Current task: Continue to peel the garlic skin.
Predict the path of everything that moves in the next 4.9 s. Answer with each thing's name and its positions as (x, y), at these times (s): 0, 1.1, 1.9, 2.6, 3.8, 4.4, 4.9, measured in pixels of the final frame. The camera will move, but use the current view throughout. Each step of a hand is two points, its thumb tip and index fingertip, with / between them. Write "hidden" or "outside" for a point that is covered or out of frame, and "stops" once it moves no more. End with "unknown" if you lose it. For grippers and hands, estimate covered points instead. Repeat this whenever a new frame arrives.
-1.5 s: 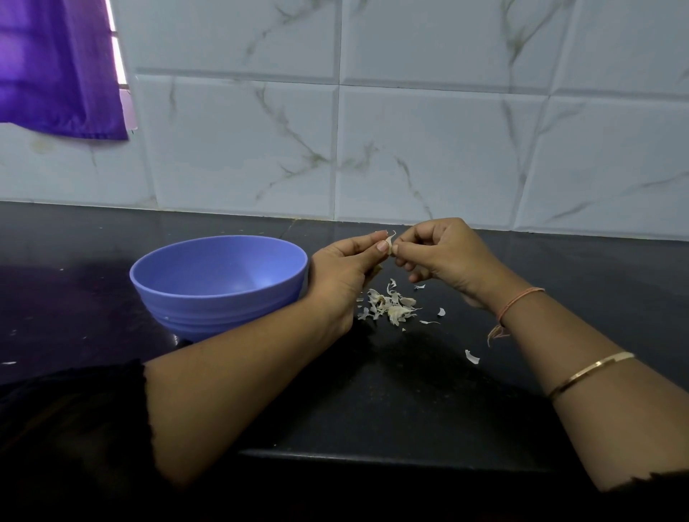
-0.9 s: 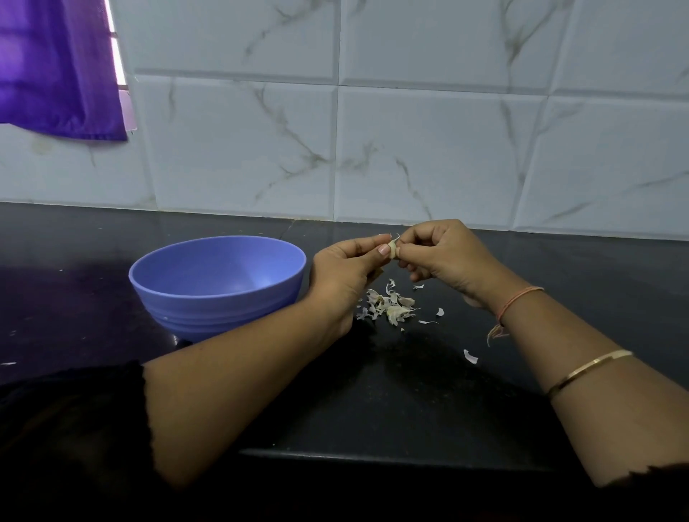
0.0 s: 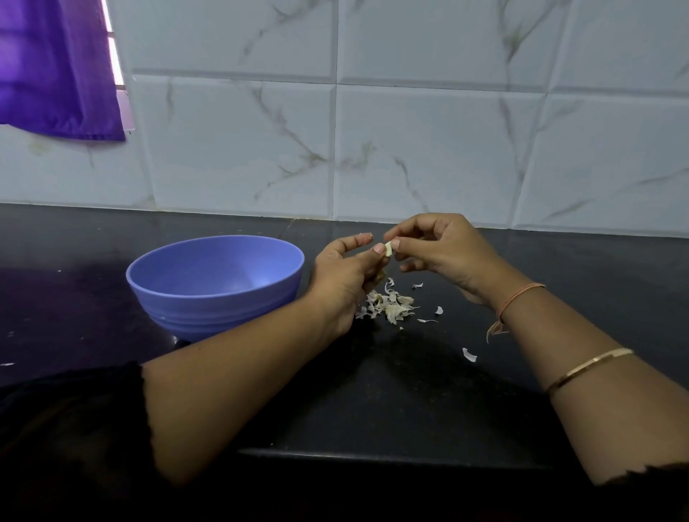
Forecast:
garlic clove: (389, 249) (380, 233) (384, 236) (384, 237) (383, 232) (386, 234) (380, 233)
left hand: (386, 247)/(376, 237) (377, 231)/(377, 234) (384, 237)/(384, 240) (388, 240)/(387, 246) (384, 235)/(382, 242) (386, 241)/(386, 245) (379, 237)/(385, 243)
right hand: (389, 245)/(383, 239) (395, 232)/(387, 243) (386, 240)/(385, 240) (385, 242)/(386, 244) (383, 239)/(382, 240) (388, 239)/(387, 246) (391, 247)/(401, 243)

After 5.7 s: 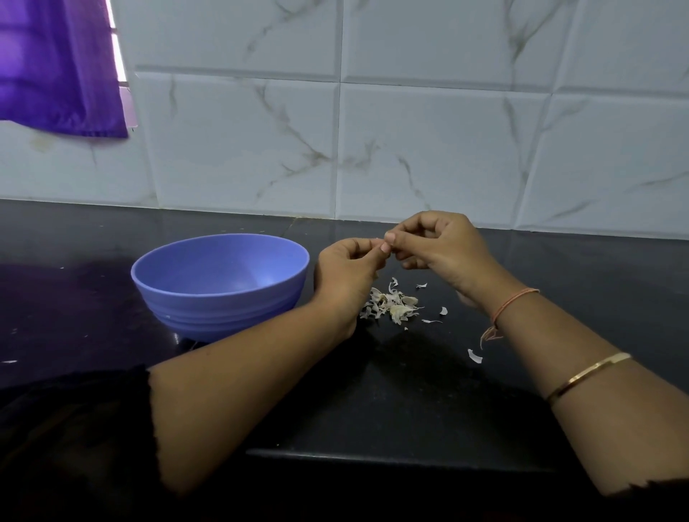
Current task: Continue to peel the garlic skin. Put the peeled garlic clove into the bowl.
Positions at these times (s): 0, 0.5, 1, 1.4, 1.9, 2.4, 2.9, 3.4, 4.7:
garlic clove: (386, 241) (317, 212) hidden hidden hidden hidden hidden hidden hidden
small garlic piece with skin: hidden hidden hidden hidden (403, 291) (393, 266) (419, 231) (409, 293) (387, 247)
left hand: (388, 241)/(391, 245) (368, 236)/(373, 237) (364, 242)/(372, 238) (358, 237)/(363, 240) (361, 239)/(366, 242) (370, 238)/(374, 242) (365, 236)/(374, 244) (365, 239)/(374, 245) (384, 240)/(389, 256)
right hand: (386, 237)/(388, 240) (322, 209)/(324, 201) (326, 213)/(323, 212) (405, 275)/(403, 275) (407, 292)/(396, 292) (393, 268)/(391, 266) (423, 223)/(419, 229) (413, 291)/(420, 301) (387, 244)/(389, 249)

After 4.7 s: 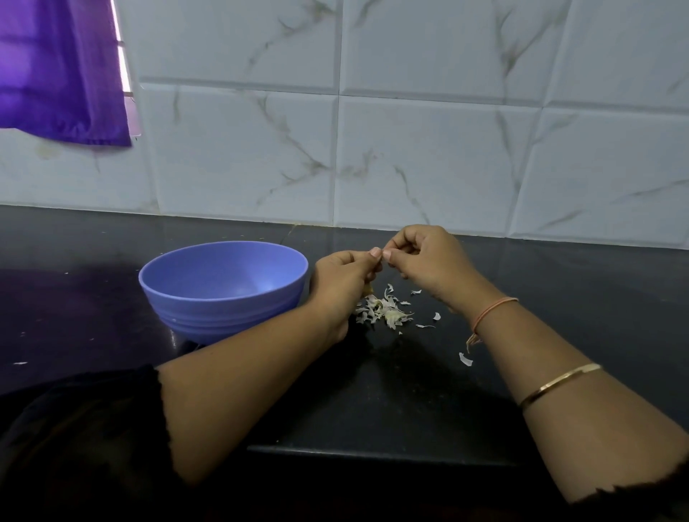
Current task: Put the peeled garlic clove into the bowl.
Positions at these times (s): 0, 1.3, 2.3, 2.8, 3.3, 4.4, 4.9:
small garlic piece with skin: (382, 254) (382, 237) (378, 249) (376, 240) (388, 253) hidden hidden
left hand: (379, 248)/(384, 263) (378, 241)/(385, 250) (376, 254)/(374, 268) (373, 230)/(376, 238) (362, 236)/(368, 243) (355, 242)/(364, 253) (354, 243)/(365, 254)
right hand: (382, 252)/(384, 257) (386, 234)/(387, 239) (385, 254)/(389, 256) (385, 241)/(379, 240) (394, 252)/(391, 247) (388, 277)/(381, 276) (398, 320)/(383, 317)

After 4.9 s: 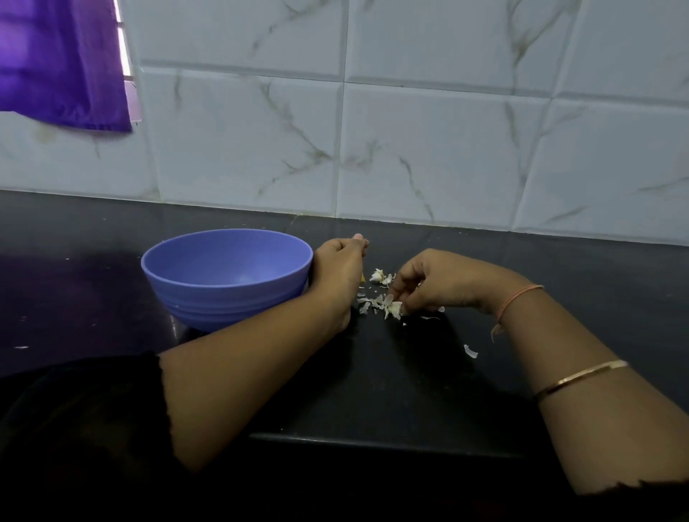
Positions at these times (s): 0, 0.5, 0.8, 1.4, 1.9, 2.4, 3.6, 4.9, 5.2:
garlic clove with papery skin: hidden hidden hidden hidden hidden hidden (391, 237) (404, 243) (397, 239)
left hand: (359, 233)/(370, 245) (364, 237)/(369, 246) (366, 237)/(371, 245) (365, 237)/(370, 245) (365, 237)/(370, 247) (364, 238)/(370, 246) (391, 243)/(388, 239) (403, 247)/(404, 241) (388, 229)/(393, 233)
right hand: (402, 312)/(387, 308) (393, 279)/(387, 263) (395, 271)/(392, 255) (410, 242)/(404, 233) (404, 260)/(400, 260) (415, 283)/(409, 288) (396, 225)/(391, 235) (400, 240)/(405, 241) (396, 232)/(402, 239)

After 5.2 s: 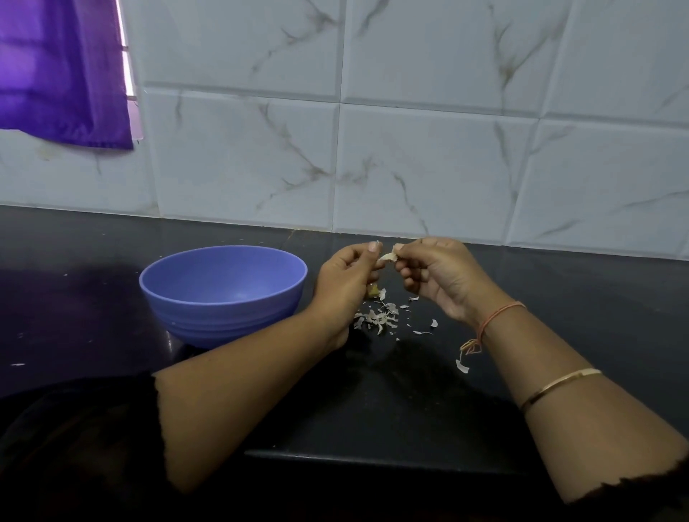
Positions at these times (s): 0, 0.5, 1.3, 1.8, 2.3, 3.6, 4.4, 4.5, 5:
garlic clove with papery skin: (390, 256) (391, 252) (380, 257) (376, 255) (380, 261) (375, 257) (386, 266) (389, 265) (391, 281)
left hand: (381, 246)/(386, 250) (386, 253)/(386, 258) (376, 248)/(381, 260) (372, 245)/(378, 257) (376, 248)/(380, 259) (379, 250)/(379, 257) (373, 250)/(374, 254) (374, 250)/(375, 254) (355, 250)/(364, 257)
right hand: (389, 249)/(395, 256) (388, 245)/(388, 256) (378, 261)/(379, 256) (379, 261)/(377, 255) (380, 256)/(382, 262) (371, 262)/(383, 261) (385, 266)/(387, 262) (388, 263)/(388, 260) (392, 285)/(391, 282)

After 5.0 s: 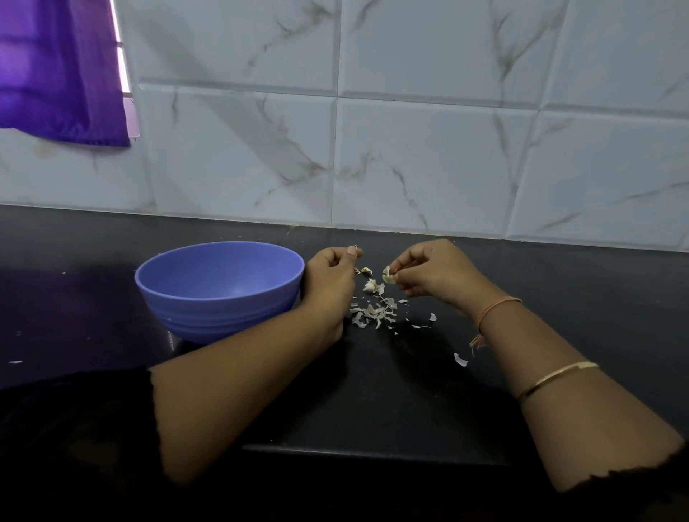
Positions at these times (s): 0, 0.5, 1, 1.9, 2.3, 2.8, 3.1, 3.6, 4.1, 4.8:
pile of garlic peels: (375, 309) (375, 309) (375, 309) (372, 308) (376, 306) (379, 311) (379, 309) (371, 310) (383, 320) (393, 328)
left hand: (353, 245)/(362, 251) (342, 253)/(353, 247) (340, 285)/(352, 253) (334, 284)/(349, 254) (333, 280)/(348, 256) (331, 279)/(344, 253) (332, 277)/(342, 250) (331, 236)/(353, 245) (358, 243)/(387, 264) (367, 245)/(398, 262)
right hand: (390, 279)/(389, 276) (418, 274)/(415, 278) (425, 270)/(408, 275) (378, 314)/(362, 298) (382, 286)/(358, 275) (361, 269)/(353, 265) (355, 270)/(355, 284) (360, 295)/(349, 291) (396, 282)/(383, 287) (415, 275)/(398, 270)

